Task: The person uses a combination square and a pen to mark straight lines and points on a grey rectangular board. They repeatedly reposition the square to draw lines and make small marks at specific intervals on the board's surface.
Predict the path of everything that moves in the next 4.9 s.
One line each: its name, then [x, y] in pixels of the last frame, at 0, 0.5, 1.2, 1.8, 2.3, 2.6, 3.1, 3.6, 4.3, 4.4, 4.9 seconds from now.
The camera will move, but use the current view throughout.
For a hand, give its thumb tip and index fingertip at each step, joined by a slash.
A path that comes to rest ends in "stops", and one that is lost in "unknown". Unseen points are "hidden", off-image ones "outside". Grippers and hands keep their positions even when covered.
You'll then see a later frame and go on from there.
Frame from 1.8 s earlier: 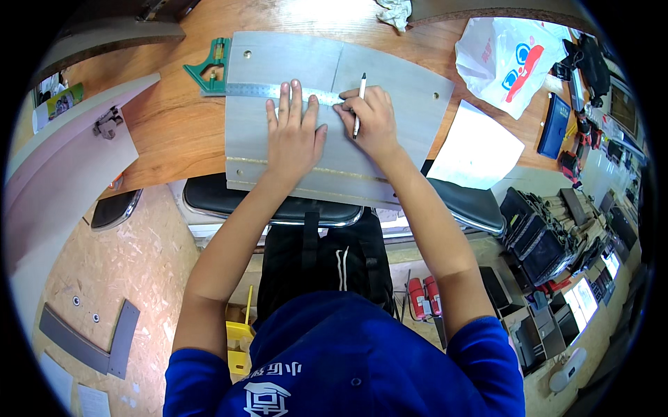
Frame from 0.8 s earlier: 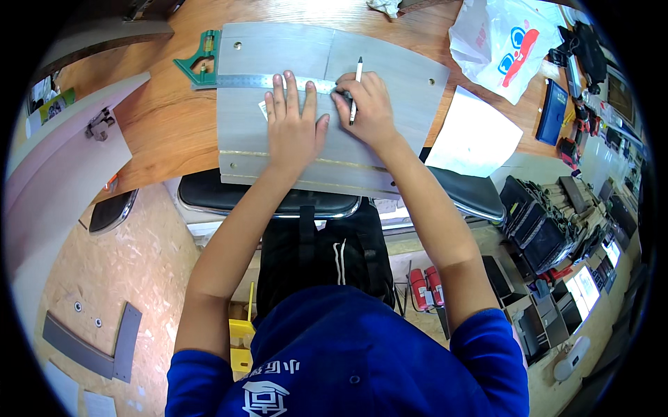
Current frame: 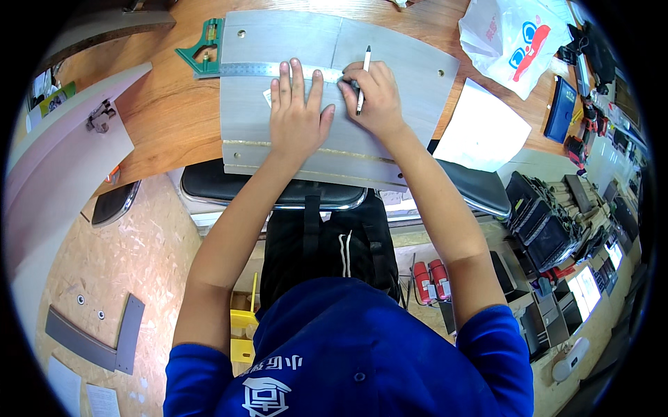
white pen with black tip: [363, 79] [364, 79] [364, 48] [359, 52] [354, 55] [381, 62] [386, 64] [378, 61] [388, 64] [366, 58] [368, 58]
right hand: [344, 85]/[347, 80] [344, 84]/[348, 79] [345, 58]/[342, 56] [343, 65]/[343, 61] [341, 66]/[337, 62] [364, 72]/[360, 67] [369, 73]/[366, 67] [361, 71]/[358, 65] [371, 73]/[368, 68] [355, 69]/[353, 64] [357, 70]/[353, 65]

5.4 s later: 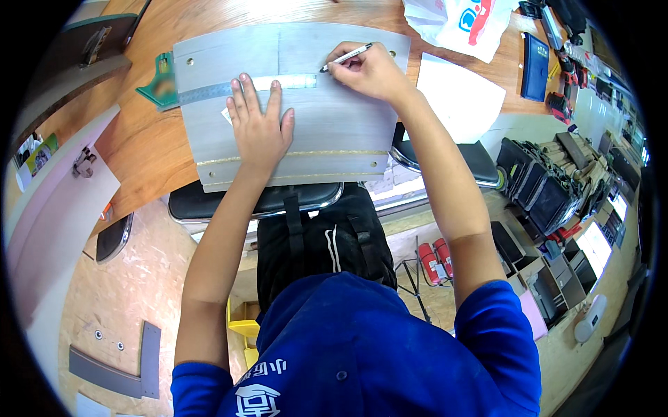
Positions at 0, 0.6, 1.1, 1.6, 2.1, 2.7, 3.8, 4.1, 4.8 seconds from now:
combination square with green head and steel ruler: [212, 91] [209, 92] [208, 93] [208, 93] [209, 93] [209, 94] [217, 95] [214, 99] [226, 72]
white pen with black tip: [347, 56] [315, 68] [310, 66] [347, 76] [345, 77] [345, 77] [303, 122] [300, 121] [338, 113]
right hand: [329, 70]/[328, 66] [302, 76]/[299, 70] [300, 76]/[296, 70] [329, 79]/[329, 75] [328, 80]/[326, 75] [326, 79]/[326, 76] [299, 130]/[290, 114] [298, 132]/[288, 117] [310, 121]/[316, 95]

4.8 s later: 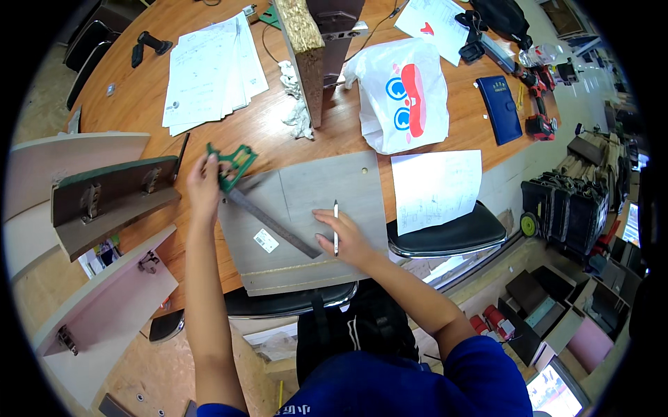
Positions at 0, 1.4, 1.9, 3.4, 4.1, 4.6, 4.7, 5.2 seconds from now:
combination square with green head and steel ruler: [250, 207] [272, 205] [288, 193] [300, 199] [297, 207] stops
white pen with black tip: [336, 227] [311, 158] [339, 191] [348, 178] [341, 185] [335, 211] [326, 215] [327, 220]
left hand: [211, 156]/[218, 157] [260, 150]/[262, 151] [286, 139]/[286, 133] [300, 219]/[298, 172] [301, 228]/[296, 183] stops
right hand: [318, 237]/[317, 218] [310, 164]/[303, 148] [331, 195]/[325, 186] [333, 188]/[336, 168] [327, 195]/[329, 177] [318, 212]/[316, 200] [313, 214]/[316, 208] [314, 221]/[323, 219]

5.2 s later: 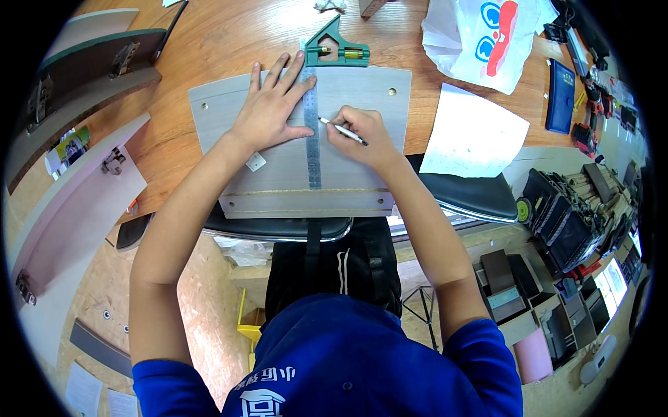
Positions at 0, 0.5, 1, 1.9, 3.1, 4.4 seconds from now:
combination square with green head and steel ruler: [311, 108] [311, 109] [311, 109] [312, 107] [311, 108] [274, 95]
white pen with black tip: [343, 130] [343, 117] [344, 137] [342, 85] [338, 110] [355, 82]
right hand: [327, 127]/[339, 128] [328, 116]/[332, 112] [329, 134]/[333, 131] [326, 87]/[332, 86] [324, 105]/[331, 106] [325, 91]/[330, 65]

